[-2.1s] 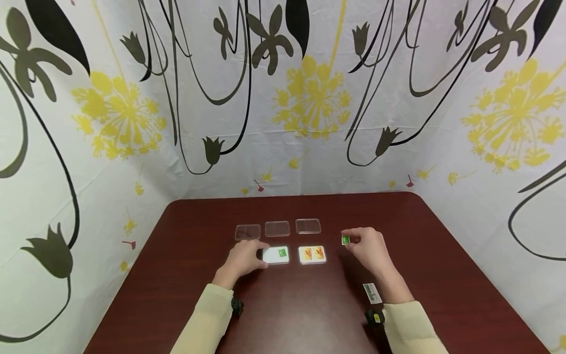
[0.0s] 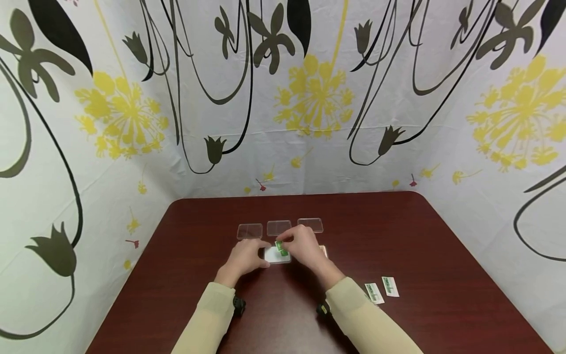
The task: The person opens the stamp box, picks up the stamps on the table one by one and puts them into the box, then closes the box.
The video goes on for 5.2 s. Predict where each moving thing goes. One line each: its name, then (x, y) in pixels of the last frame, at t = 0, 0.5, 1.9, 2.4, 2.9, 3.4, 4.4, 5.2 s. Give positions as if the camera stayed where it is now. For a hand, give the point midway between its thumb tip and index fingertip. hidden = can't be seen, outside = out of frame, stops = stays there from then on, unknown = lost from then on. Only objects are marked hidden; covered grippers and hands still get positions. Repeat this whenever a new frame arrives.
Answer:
left hand: (277, 256) (277, 255) (276, 254) (277, 255) (278, 252) (267, 250) (235, 257) (240, 255)
right hand: (285, 243) (279, 247) (277, 247) (279, 251) (286, 240) (308, 242) (373, 279) (380, 290)

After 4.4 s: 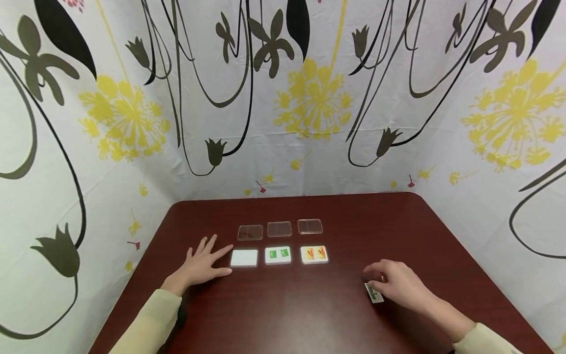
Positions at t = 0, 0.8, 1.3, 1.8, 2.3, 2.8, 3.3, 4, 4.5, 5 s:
white stamp with a dark green picture: (374, 293) (374, 293) (374, 291) (376, 293) (377, 292) (377, 293) (371, 285) (342, 272) (314, 260) (285, 251)
right hand: (372, 279) (379, 290) (375, 288) (377, 290) (379, 293) (379, 292) (373, 281) (345, 270) (317, 258) (288, 250)

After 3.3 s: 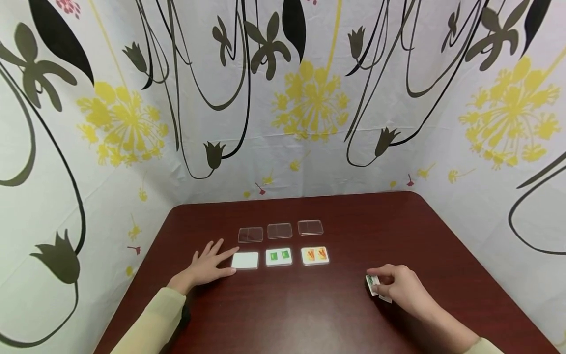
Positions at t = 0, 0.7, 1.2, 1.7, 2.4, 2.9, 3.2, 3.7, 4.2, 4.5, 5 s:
white stamp with a dark green picture: (372, 285) (343, 272) (315, 262) (286, 253) (264, 240) (255, 240) (250, 249) (250, 256) stops
right hand: (374, 281) (346, 270) (318, 259) (289, 251) (266, 240) (258, 237) (253, 245) (254, 255) (253, 257) stops

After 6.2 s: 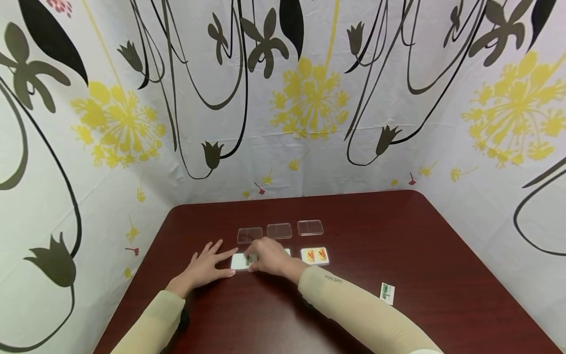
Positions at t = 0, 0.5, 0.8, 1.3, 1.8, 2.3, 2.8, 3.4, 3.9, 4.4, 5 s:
right hand: (251, 263) (255, 259) (267, 259) (302, 261) (328, 265) (361, 260) (388, 272) (390, 277) (385, 284) (389, 290) (383, 280)

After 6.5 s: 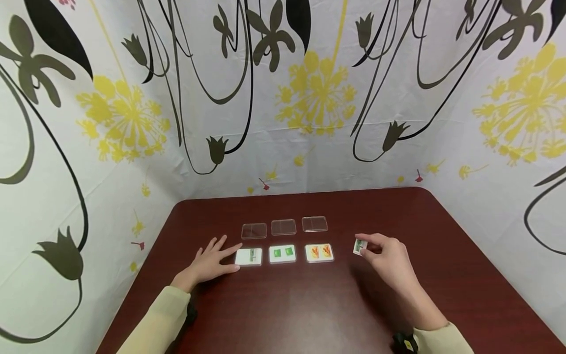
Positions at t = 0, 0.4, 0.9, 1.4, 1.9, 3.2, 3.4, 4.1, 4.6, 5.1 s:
white stamp with a dark green picture: (360, 247) (347, 241) (331, 236) (312, 234) (292, 234) (258, 232) (253, 232) (248, 236) (243, 242) (240, 248)
right hand: (364, 244) (350, 238) (334, 235) (316, 231) (296, 230) (260, 227) (256, 228) (249, 230) (246, 237) (243, 244)

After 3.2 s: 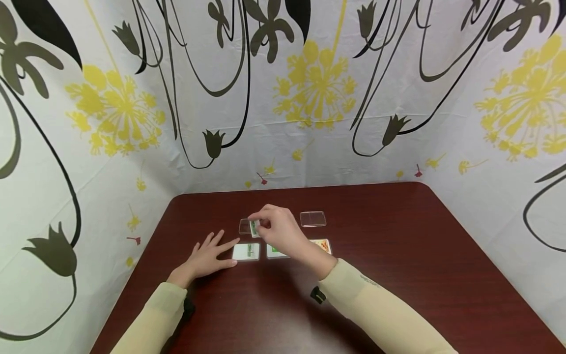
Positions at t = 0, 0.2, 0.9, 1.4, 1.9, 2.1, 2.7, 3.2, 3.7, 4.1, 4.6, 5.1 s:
white stamp with a dark green picture: (255, 228) (250, 228) (245, 232) (240, 237) (237, 243) (237, 246) (239, 252) stops
right hand: (257, 223) (253, 224) (246, 226) (244, 233) (240, 239) (242, 242) (243, 246) stops

